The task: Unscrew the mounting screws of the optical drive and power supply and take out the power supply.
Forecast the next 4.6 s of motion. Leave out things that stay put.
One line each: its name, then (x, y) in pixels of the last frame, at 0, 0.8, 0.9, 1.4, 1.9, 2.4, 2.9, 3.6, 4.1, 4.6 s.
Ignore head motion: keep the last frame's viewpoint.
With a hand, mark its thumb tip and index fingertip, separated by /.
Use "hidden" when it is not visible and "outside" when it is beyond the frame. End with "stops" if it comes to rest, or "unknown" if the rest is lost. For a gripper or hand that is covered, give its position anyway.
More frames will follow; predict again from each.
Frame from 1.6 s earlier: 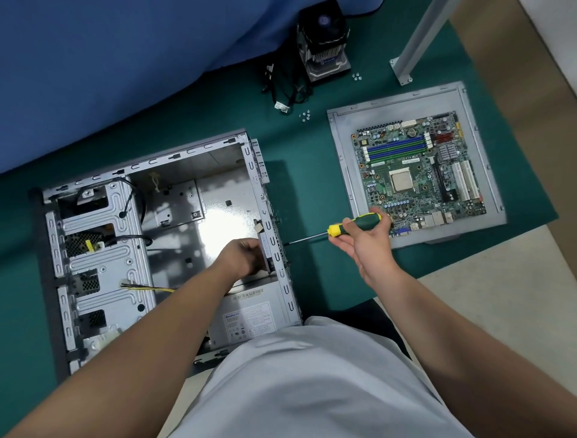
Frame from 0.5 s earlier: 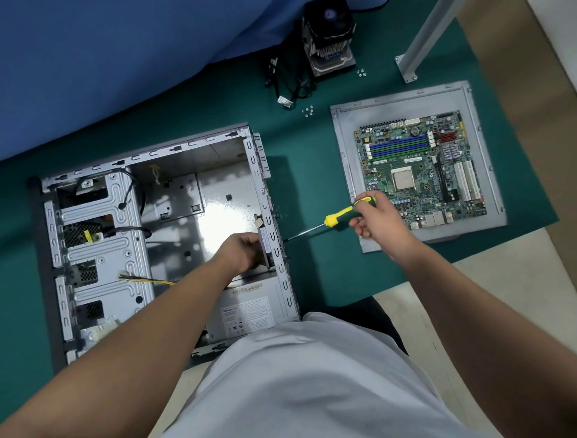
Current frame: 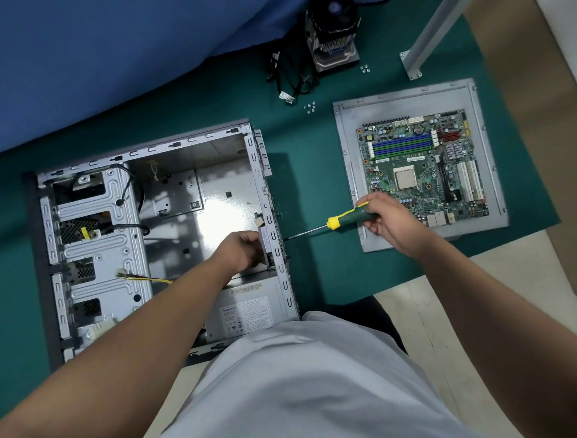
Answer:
left hand: (252, 251)/(250, 237) (255, 252)/(268, 247) (254, 252)/(267, 247) (254, 255)/(270, 249) stops
right hand: (368, 205)/(359, 208) (364, 192)/(358, 210) (365, 202)/(359, 206) (362, 194)/(361, 214) (363, 201)/(358, 207) (363, 198)/(361, 212) (365, 204)/(361, 209) (361, 210)/(359, 211) (355, 200)/(359, 216) (358, 211)/(358, 213)

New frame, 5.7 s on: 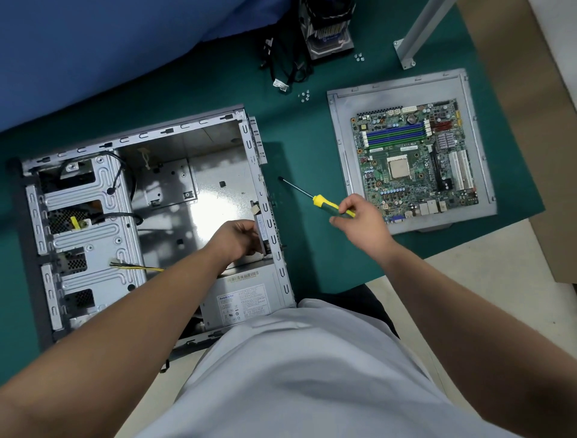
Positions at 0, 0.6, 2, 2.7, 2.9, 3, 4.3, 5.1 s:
right hand: (334, 220)/(342, 215) (296, 222)/(298, 222) (280, 230)/(281, 230) (279, 232)/(280, 229) (281, 232)/(280, 229) (281, 232)/(279, 230) (287, 223)/(283, 221) (313, 167)/(311, 163)

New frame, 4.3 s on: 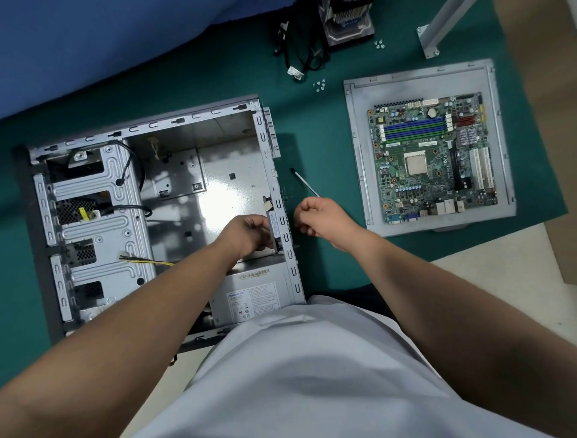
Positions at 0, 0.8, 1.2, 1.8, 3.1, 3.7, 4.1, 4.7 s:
yellow and green screwdriver: (316, 194) (316, 194) (316, 194) (316, 194) (330, 168) (342, 216) stops
right hand: (299, 220)/(295, 217) (327, 162)/(326, 157) (331, 100)/(328, 102) (333, 123)/(332, 112) (325, 175)/(335, 147) (356, 205)/(377, 190) (356, 204)/(377, 190) (355, 208)/(370, 195)

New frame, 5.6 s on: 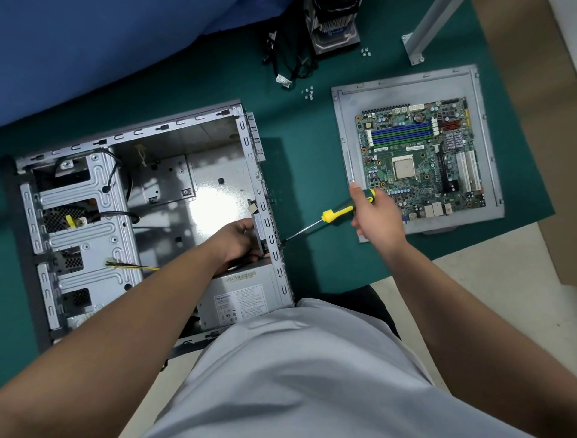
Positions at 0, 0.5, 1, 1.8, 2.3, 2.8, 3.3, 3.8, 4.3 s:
yellow and green screwdriver: (329, 216) (331, 221) (331, 221) (334, 225) stops
right hand: (355, 183)/(360, 208) (359, 189)/(359, 211) (363, 201)/(359, 209) (361, 198)/(362, 215) (368, 210)/(356, 207) (359, 199)/(358, 212) (364, 213)/(358, 211) (363, 208)/(359, 217) (365, 224)/(362, 212)

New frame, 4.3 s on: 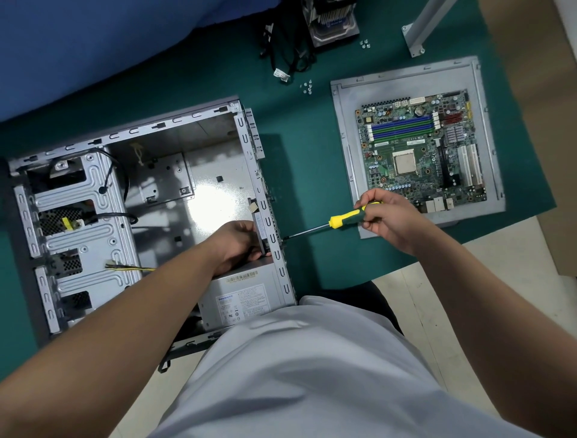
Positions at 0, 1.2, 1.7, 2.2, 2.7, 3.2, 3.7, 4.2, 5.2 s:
yellow and green screwdriver: (336, 221) (344, 195) (337, 194) (336, 197) (333, 193) (306, 181) (313, 172) (339, 140) (321, 102)
small silver screw: hidden (278, 184) (273, 175) (308, 204) (308, 204) (309, 193) (310, 181) (311, 167) (305, 127)
left hand: (257, 245)/(267, 242) (240, 212)/(241, 200) (257, 188)/(264, 184) (265, 186)/(268, 185) (275, 165)/(275, 159) (272, 176)/(278, 167) (277, 177)/(281, 167) (305, 169)/(311, 167) (301, 130)/(308, 136)
right hand: (365, 221)/(363, 209) (381, 197)/(383, 189) (378, 195)/(378, 189) (372, 194)/(374, 191) (327, 205)/(333, 214) (307, 194)/(311, 194) (316, 188)/(315, 190) (313, 167)/(319, 161) (309, 131)/(309, 129)

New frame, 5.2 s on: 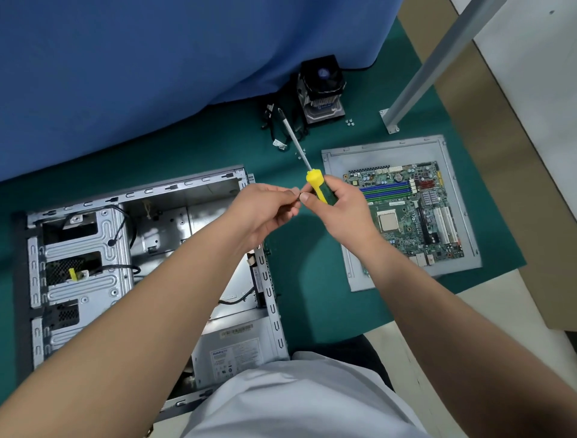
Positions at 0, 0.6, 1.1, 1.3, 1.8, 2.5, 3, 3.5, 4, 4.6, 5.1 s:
yellow and green screwdriver: (315, 177) (319, 138) (312, 139) (315, 138) (347, 203) (342, 221) (341, 226) (340, 232) (340, 232) (340, 232) hidden
black cable with connector: (232, 303) (232, 303) (232, 303) (232, 303) (232, 303) (248, 291) (235, 286) (204, 249) (215, 235) (230, 232) (226, 224)
left hand: (297, 195)/(303, 200) (248, 153)/(241, 160) (243, 155)/(238, 165) (243, 155)/(238, 165) (246, 171)/(245, 163) (245, 294)/(238, 288) (220, 290)/(224, 289) (194, 254)/(202, 247) (214, 232)/(214, 230) (211, 229)/(225, 223) (209, 216)/(216, 213)
right hand: (304, 196)/(305, 195) (315, 154)/(316, 159) (312, 153)/(311, 156) (313, 153)/(314, 157) (347, 210)/(357, 209) (334, 233)/(343, 223) (301, 238)/(304, 228) (225, 230)/(213, 197) (241, 222)/(249, 229) (261, 219)/(265, 230) (261, 211)/(273, 222)

